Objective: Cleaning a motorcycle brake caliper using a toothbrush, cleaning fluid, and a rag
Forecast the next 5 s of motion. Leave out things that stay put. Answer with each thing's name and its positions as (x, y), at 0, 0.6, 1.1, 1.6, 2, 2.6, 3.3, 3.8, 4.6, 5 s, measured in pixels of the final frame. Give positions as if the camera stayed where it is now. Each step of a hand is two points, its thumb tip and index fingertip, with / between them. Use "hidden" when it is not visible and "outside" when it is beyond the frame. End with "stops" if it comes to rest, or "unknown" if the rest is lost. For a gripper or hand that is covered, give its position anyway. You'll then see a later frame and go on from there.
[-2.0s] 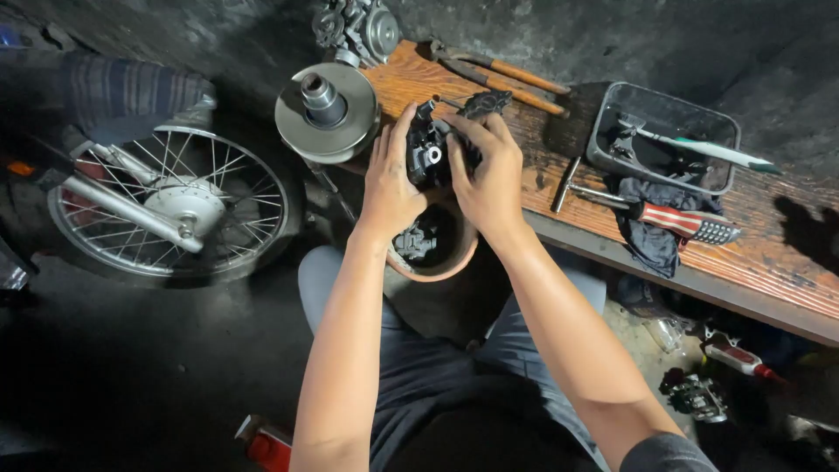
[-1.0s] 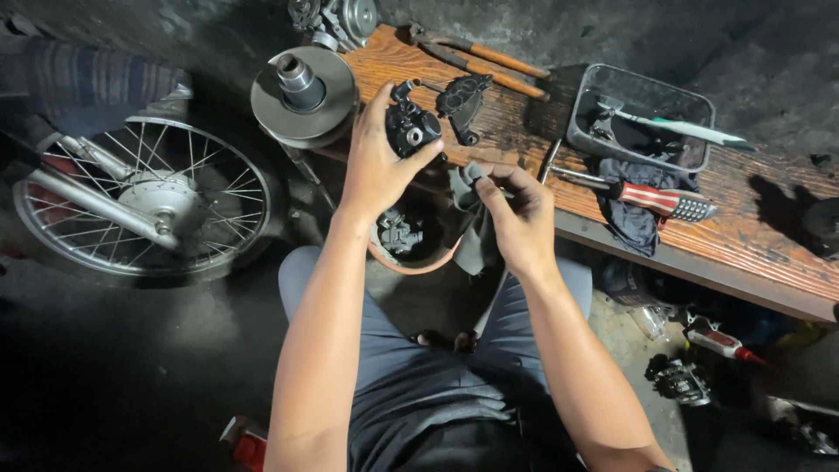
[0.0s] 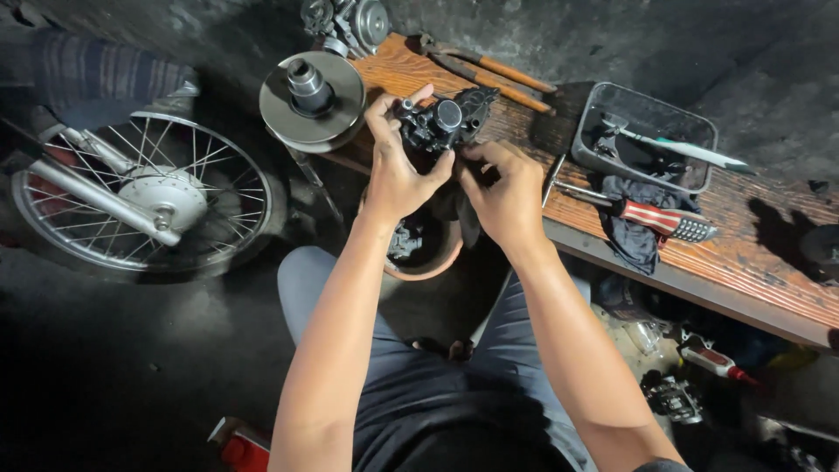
black brake caliper: (431, 127) (443, 142) (449, 150) (459, 152) (457, 141) (459, 141) (451, 139) (428, 127) stops
grey rag: (468, 203) (458, 197) (478, 210) (468, 210) (464, 207) (468, 150) (497, 165) (478, 190) (432, 146) (436, 167)
left hand: (457, 153)/(402, 103) (431, 163)/(438, 102) (439, 158)/(471, 121) (447, 160)/(477, 122) (455, 161)/(455, 104) (454, 174)/(447, 102) (405, 124)/(441, 98) (395, 103)/(419, 93) (405, 105)/(445, 99) (389, 103)/(437, 95)
right hand: (462, 161)/(468, 156) (469, 160)/(468, 152) (467, 171)/(471, 164) (463, 181)/(467, 177) (470, 182)/(465, 176) (455, 161)/(458, 114) (457, 165)/(479, 125) (483, 165)/(486, 158) (443, 162)/(436, 133) (452, 174)/(435, 148)

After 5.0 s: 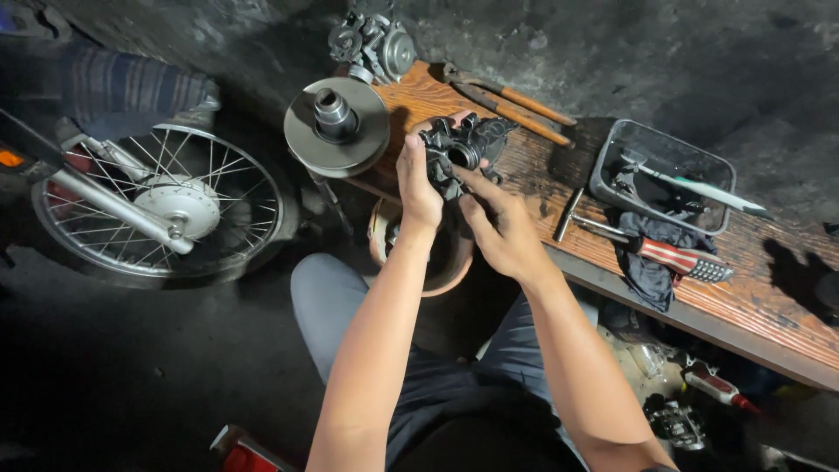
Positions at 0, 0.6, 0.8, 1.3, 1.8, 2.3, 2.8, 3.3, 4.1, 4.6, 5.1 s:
black brake caliper: (450, 152) (442, 148) (437, 144) (446, 145) (448, 138) (452, 138) (452, 140) (440, 149) (455, 177) (450, 214) (460, 220)
grey rag: (455, 190) (459, 204) (456, 204) (464, 155) (460, 164) (480, 164) (484, 165) (489, 205) (496, 201) (507, 211) (476, 223)
left hand: (414, 127)/(462, 120) (399, 134)/(444, 122) (390, 133)/(438, 117) (418, 136)/(455, 120) (430, 142)/(447, 112) (447, 157)/(443, 119) (438, 155)/(443, 120) (390, 147)/(429, 123) (404, 166)/(441, 158) (403, 189)/(440, 154) (452, 185)/(474, 176)
right hand: (470, 198)/(454, 170) (471, 194)/(459, 174) (453, 217)/(459, 211) (469, 151)/(485, 127) (471, 168)/(469, 156) (463, 154)/(483, 153) (466, 160)/(481, 151) (508, 187)/(523, 168) (483, 200)/(509, 197) (485, 203)/(491, 199) (476, 214)/(467, 217)

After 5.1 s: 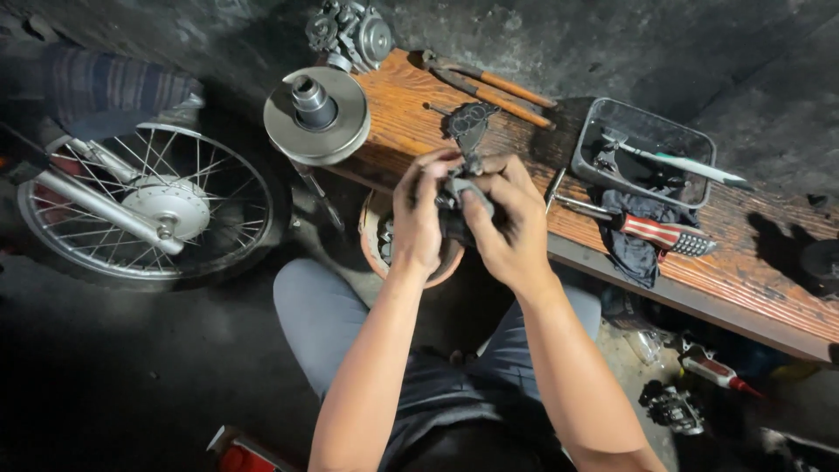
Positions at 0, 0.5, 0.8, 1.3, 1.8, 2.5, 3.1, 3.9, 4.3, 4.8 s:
black brake caliper: (452, 199) (469, 192) (481, 204) (462, 192) (465, 188) (451, 206) (431, 197) (429, 206) (443, 195) (435, 178)
grey rag: (467, 199) (496, 178) (514, 174) (497, 179) (503, 182) (520, 172) (522, 218) (484, 234) (492, 209) (474, 216)
left hand: (443, 164)/(465, 156) (445, 149)/(470, 139) (457, 165)/(482, 153) (451, 179)/(469, 157) (443, 173)/(460, 131) (433, 198)/(437, 139) (416, 200)/(419, 148) (427, 211)/(405, 151) (452, 200)/(430, 137) (434, 164)/(424, 133)
right hand: (467, 191)/(458, 195) (504, 185)/(495, 196) (508, 170)/(508, 168) (494, 188)/(489, 159) (496, 196)/(504, 194) (527, 172)/(542, 147) (517, 210)/(528, 200) (493, 207)/(487, 209) (470, 209)/(477, 203) (475, 199)/(479, 176)

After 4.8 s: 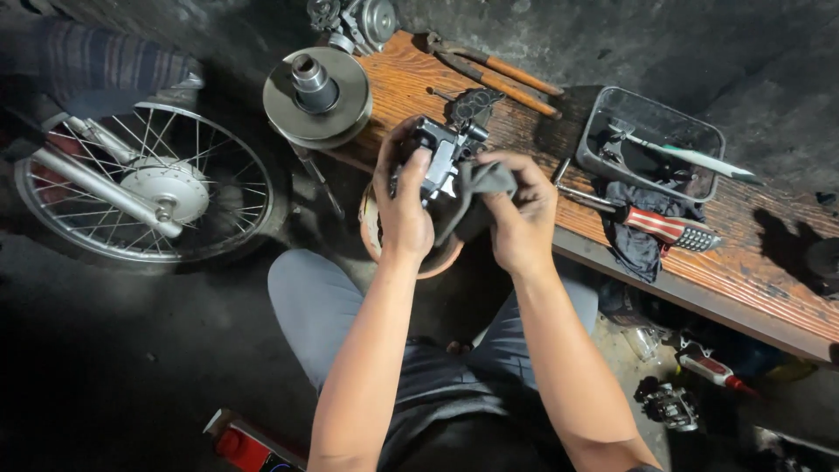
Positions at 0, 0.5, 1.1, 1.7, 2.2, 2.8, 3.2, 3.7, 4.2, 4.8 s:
black brake caliper: (437, 157) (432, 163) (416, 175) (403, 184) (392, 192) (388, 191) (402, 198) stops
grey rag: (475, 197) (461, 195) (452, 241) (452, 236) (505, 243) (472, 247) (448, 229) (432, 234) (447, 243) (434, 247)
left hand: (435, 142)/(425, 112) (430, 161)/(426, 123) (383, 171)/(412, 131) (362, 181)/(387, 137) (357, 194)/(373, 139) (344, 193)/(368, 140) (354, 199)/(376, 143) (377, 197)/(393, 142) (396, 202)/(403, 144) (406, 203)/(408, 150)
right hand: (476, 180)/(481, 156) (470, 183)/(463, 166) (485, 194)/(467, 195) (467, 203)/(458, 213) (538, 221)/(521, 202) (466, 227)/(484, 222) (454, 218)/(467, 207) (420, 236)/(428, 207) (437, 214)/(433, 211) (454, 221)/(435, 215)

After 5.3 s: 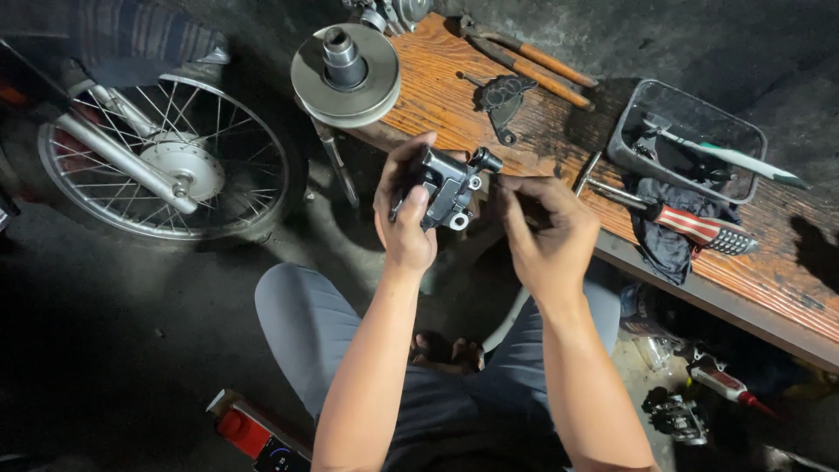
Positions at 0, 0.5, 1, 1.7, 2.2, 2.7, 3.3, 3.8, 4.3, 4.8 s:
black brake caliper: (447, 186) (435, 185) (430, 183) (446, 182) (452, 186) (459, 190) (453, 191) (450, 193) (469, 193) (509, 186)
grey rag: (488, 216) (477, 223) (473, 219) (496, 194) (514, 187) (507, 225) (512, 229) (492, 230) (500, 205) (460, 214)
left hand: (424, 193)/(435, 137) (402, 186)/(417, 133) (391, 182)/(415, 131) (503, 241)/(439, 141) (523, 254)/(455, 141) (526, 253)/(469, 140) (516, 266)/(451, 148) (493, 219)/(451, 143) (526, 262)/(473, 140) (507, 251)/(454, 127)
right hand: (505, 192)/(503, 188) (487, 201)/(486, 194) (498, 183)/(497, 180) (515, 182)/(502, 188) (524, 181)/(542, 152) (492, 191)/(496, 187) (502, 195)/(495, 189) (490, 214)/(476, 203) (513, 182)/(487, 163) (556, 161)/(500, 165)

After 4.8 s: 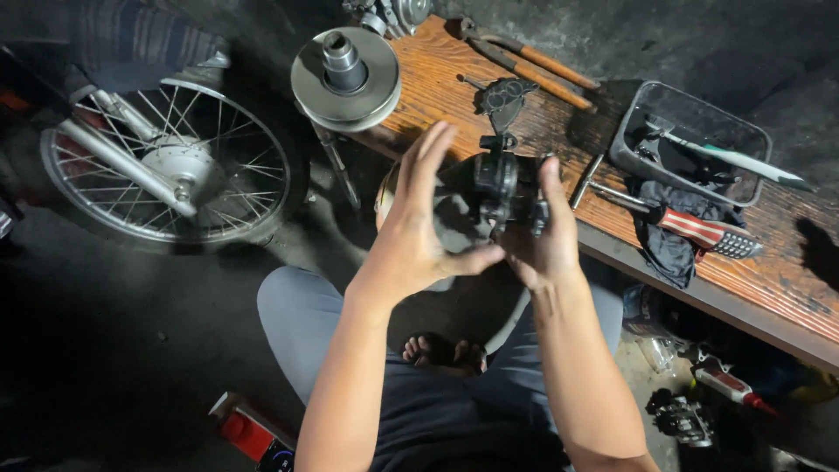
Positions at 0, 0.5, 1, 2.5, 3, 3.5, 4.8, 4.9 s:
black brake caliper: (507, 187) (507, 178) (479, 110) stops
grey rag: (458, 216) (385, 223) (416, 168) (489, 8) outside (525, 44) stops
green and white toothbrush: (728, 156) (728, 156) (728, 156) (728, 156) (759, 143) (754, 136) (767, 144) (766, 149)
left hand: (504, 254)/(450, 130) (361, 179)/(384, 163) (424, 125)/(398, 125) (501, 19)/(480, 39) (553, 20)/outside (681, 129)/(689, 109) (775, 114)/(743, 90) (784, 107)/(754, 83)
right hand: (554, 162)/(497, 167) (534, 139)/(518, 154) (465, 93)/(478, 100) (548, 52)/(538, 35) (757, 155)/(763, 132) (786, 156)/(776, 134) (783, 163)/(780, 156) (782, 167)/(782, 158)

